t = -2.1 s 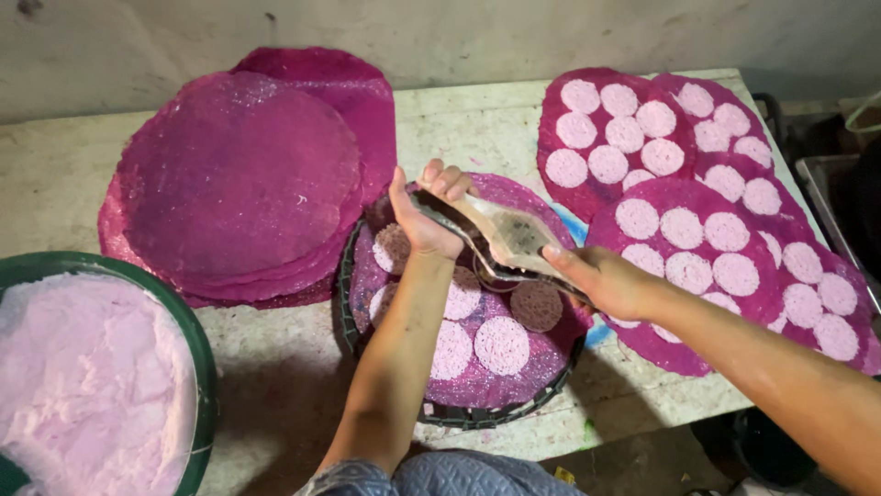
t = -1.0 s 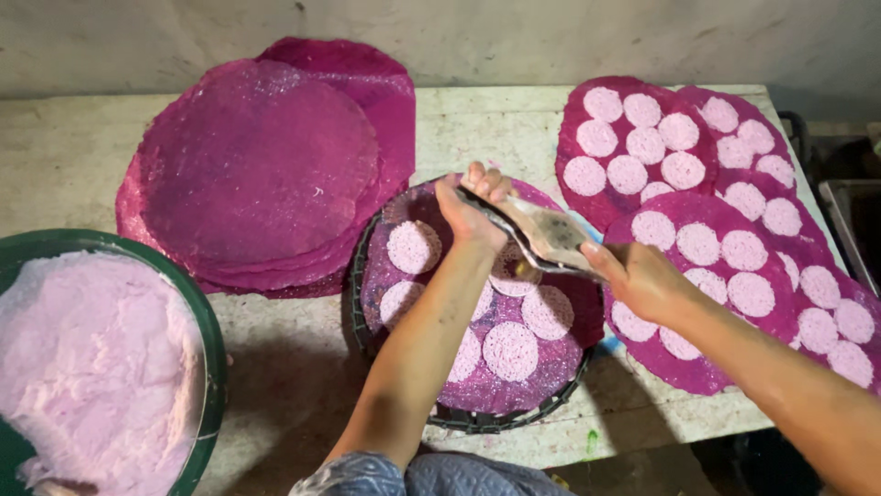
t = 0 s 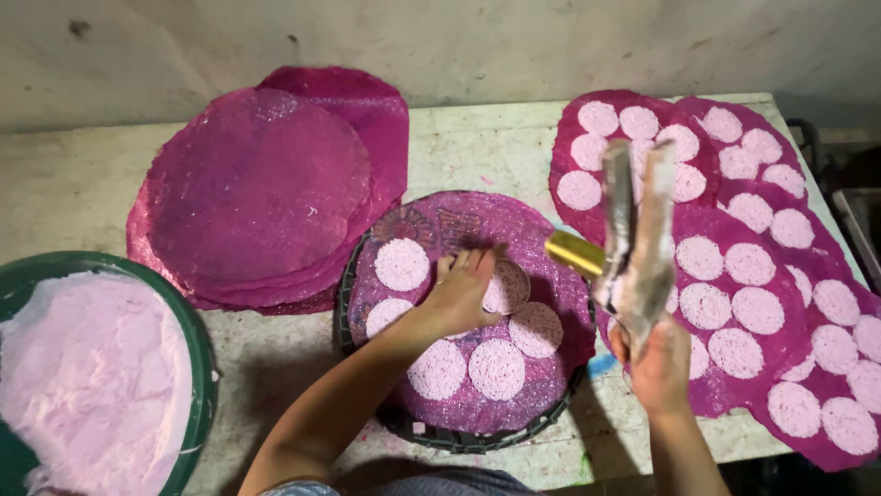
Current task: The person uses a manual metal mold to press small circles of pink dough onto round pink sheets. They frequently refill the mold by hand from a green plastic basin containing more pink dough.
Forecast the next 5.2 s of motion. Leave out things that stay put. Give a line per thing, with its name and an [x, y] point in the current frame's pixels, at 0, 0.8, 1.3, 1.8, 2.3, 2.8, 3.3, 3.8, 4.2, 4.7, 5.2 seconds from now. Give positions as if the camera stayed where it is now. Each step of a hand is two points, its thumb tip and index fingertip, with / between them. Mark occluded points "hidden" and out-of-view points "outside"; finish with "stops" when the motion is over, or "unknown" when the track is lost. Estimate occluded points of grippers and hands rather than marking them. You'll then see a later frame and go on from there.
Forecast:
metal hand-lever dough press: [630, 262] [667, 325] outside outside outside outside outside outside outside outside outside
small ring mold: [501, 287] [470, 248] [435, 243] stops
wooden-handled spatula: hidden [87, 471] [87, 471] [87, 471] [78, 454] [27, 373] [76, 455] [31, 421] outside outside [14, 418]
left hand: [504, 323]/[498, 242] [472, 311]/[472, 256] outside outside outside outside outside outside outside outside outside
right hand: [674, 329]/[615, 325] [680, 402]/[630, 400] outside outside outside outside [21, 495]/[35, 483] outside outside outside [38, 463]/[51, 431]

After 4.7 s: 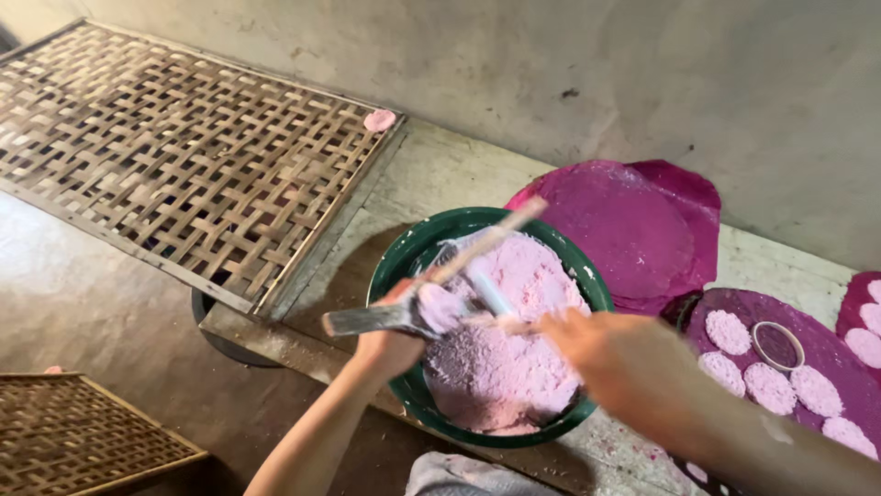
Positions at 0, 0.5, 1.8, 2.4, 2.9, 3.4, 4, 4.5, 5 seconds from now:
metal hand-lever dough press: [434, 296] [426, 265] outside outside outside [879, 464] [832, 419] [800, 410] [787, 387]
wooden-handled spatula: [498, 324] [496, 326] [490, 404] stops
round black basket tray topped with a pink sheet: [778, 389] [778, 389] [778, 389] [778, 389] [763, 447] [796, 442] stops
left hand: [449, 325]/[437, 274] [442, 281]/[411, 230] outside [806, 429]/[833, 406] [662, 410]/[651, 398] [732, 408]/[689, 358] [738, 330]/[753, 324] [692, 328]/[715, 330] [697, 300]/[714, 309]
right hand: [574, 353]/[541, 322] [539, 369]/[528, 350] outside outside outside outside outside [861, 437]/outside [841, 421]/[831, 455]

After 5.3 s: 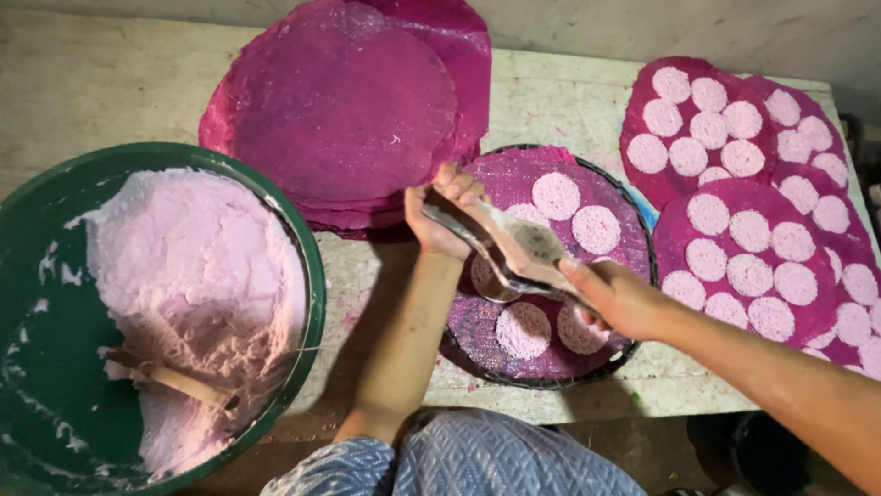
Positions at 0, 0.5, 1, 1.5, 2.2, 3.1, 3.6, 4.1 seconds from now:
metal hand-lever dough press: [518, 251] [525, 237] [609, 227] [628, 239] [480, 214] [452, 207] [532, 179] [458, 444]
small ring mold: [497, 276] [497, 276] [500, 284] [463, 236] [454, 218] stops
left hand: [415, 180]/[440, 183] [427, 163]/[450, 169] [504, 318]/[504, 242] [472, 265]/[455, 199] [345, 144]/[392, 164] [331, 148]/[367, 167] [530, 269]/[508, 182] [453, 444]/[466, 413]
right hand: [567, 261]/[574, 305] [569, 255]/[577, 288] [674, 287]/[607, 284] [683, 298]/[614, 295] [531, 215]/[545, 250] [496, 216]/[510, 236] [598, 234]/[604, 201] outside/[571, 445]

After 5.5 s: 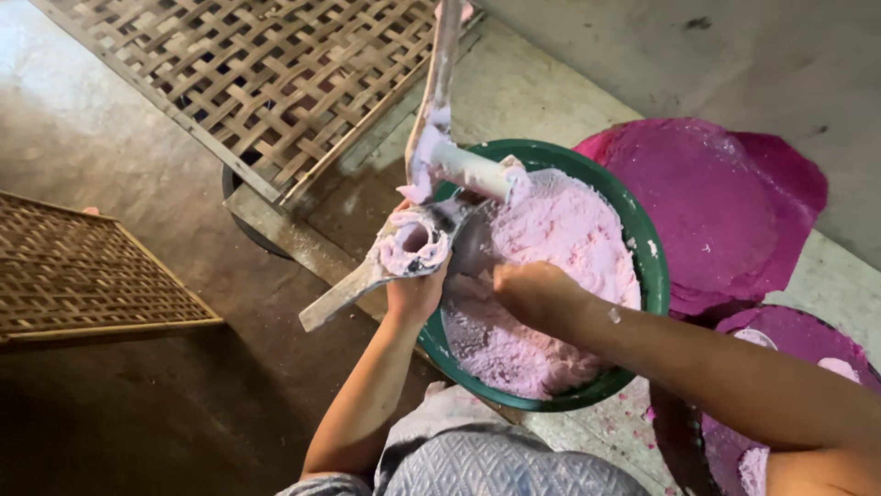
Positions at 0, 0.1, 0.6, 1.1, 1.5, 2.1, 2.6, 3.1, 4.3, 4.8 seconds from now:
metal hand-lever dough press: [420, 220] [420, 218] [440, 214] [501, 247] [470, 238] [478, 201] [488, 184] [511, 194] outside outside
wooden-handled spatula: [482, 282] [487, 291] [587, 361] [535, 256] [543, 259] [508, 193] [524, 243] [566, 242] [498, 385] [498, 385]
left hand: [448, 243]/[418, 200] [449, 240]/[424, 202] [463, 229]/[443, 194] [515, 269]/[513, 219] [478, 258]/[483, 223] [482, 218]/[469, 175] [501, 200]/[459, 126] [513, 204]/[477, 125] outside outside
right hand: [509, 289]/[513, 288] [511, 304]/[513, 300] [623, 382]/[593, 365] [571, 288]/[559, 274] [644, 305]/[624, 281] [566, 258]/[546, 219] [547, 286]/[547, 254] [587, 270]/[570, 251] outside outside

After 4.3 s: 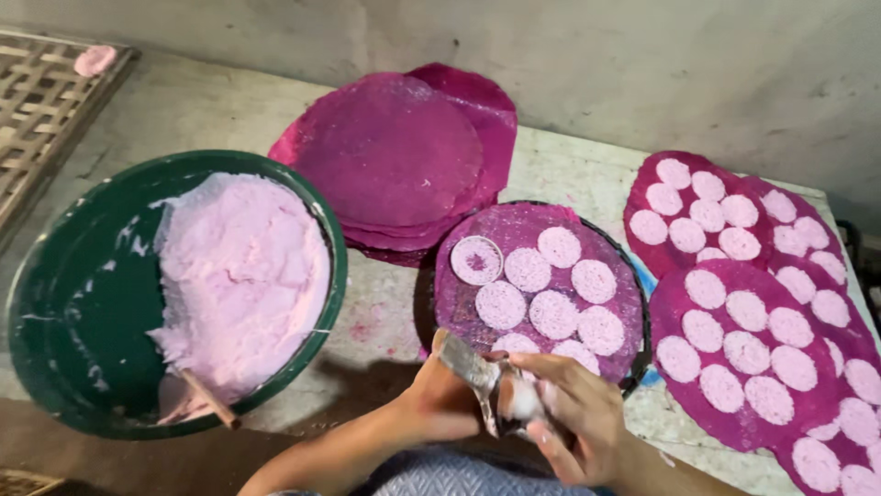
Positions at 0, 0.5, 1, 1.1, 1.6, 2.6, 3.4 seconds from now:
metal hand-lever dough press: [498, 393] [538, 270] [488, 217] [483, 220] [499, 223] [634, 268] [710, 329]
small ring mold: [476, 260] [476, 260] [476, 260] [476, 260] [476, 260] [466, 266] [508, 233]
left hand: [513, 414]/[514, 389] [442, 224]/[498, 169] [386, 151]/[401, 159] [384, 152]/[400, 159] [408, 152]/[452, 157] [470, 293]/[468, 224] [482, 224]/[478, 213]
right hand: [530, 420]/[539, 368] [611, 291]/[566, 327] [537, 233]/[541, 279] [530, 230]/[536, 282] [552, 237]/[543, 280] [671, 326]/[599, 291] [746, 404]/[669, 341]

